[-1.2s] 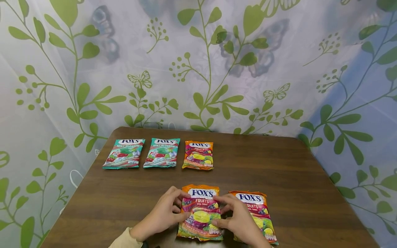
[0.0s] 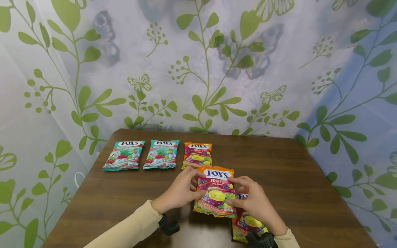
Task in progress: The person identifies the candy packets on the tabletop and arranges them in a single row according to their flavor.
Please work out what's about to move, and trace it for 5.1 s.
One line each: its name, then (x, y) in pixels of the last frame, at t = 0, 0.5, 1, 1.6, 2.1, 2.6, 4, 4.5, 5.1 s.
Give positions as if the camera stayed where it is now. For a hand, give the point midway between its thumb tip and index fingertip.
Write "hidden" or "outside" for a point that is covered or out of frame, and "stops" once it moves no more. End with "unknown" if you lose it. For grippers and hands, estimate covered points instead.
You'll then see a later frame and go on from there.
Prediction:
orange Fox's Fruits candy packet: (215, 192) (223, 178) (231, 167) (235, 159) stops
left hand: (208, 187) (217, 174) (224, 164) (228, 156) (229, 154) (229, 157) (229, 159) (228, 158) (233, 166)
right hand: (229, 191) (238, 178) (245, 167) (247, 159) (246, 156) (247, 158) (248, 159) (252, 158) (260, 171)

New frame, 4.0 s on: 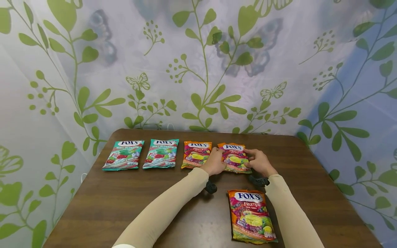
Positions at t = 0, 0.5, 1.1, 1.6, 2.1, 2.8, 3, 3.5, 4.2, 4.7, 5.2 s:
left hand: (229, 158) (228, 156) (232, 165) (234, 186) (237, 202) (240, 209) (241, 211) (242, 214) (243, 213) stops
right hand: (248, 158) (252, 156) (260, 169) (267, 187) (270, 200) (270, 209) stops

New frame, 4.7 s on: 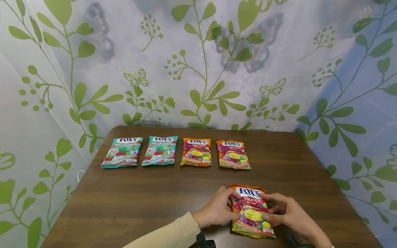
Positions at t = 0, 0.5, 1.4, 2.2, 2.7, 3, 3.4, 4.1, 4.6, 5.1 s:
orange Fox's Fruits candy packet: (251, 211) (252, 211) (258, 200) (266, 185) (267, 175) (268, 171) (270, 166) (272, 160) (271, 156) (269, 155)
left hand: (244, 209) (245, 209) (251, 199) (261, 183) (262, 173) (263, 170) (265, 165) (267, 161) (267, 158) (264, 158)
right hand: (266, 207) (267, 206) (273, 197) (280, 183) (282, 173) (282, 169) (284, 164) (285, 158) (285, 155) (283, 155)

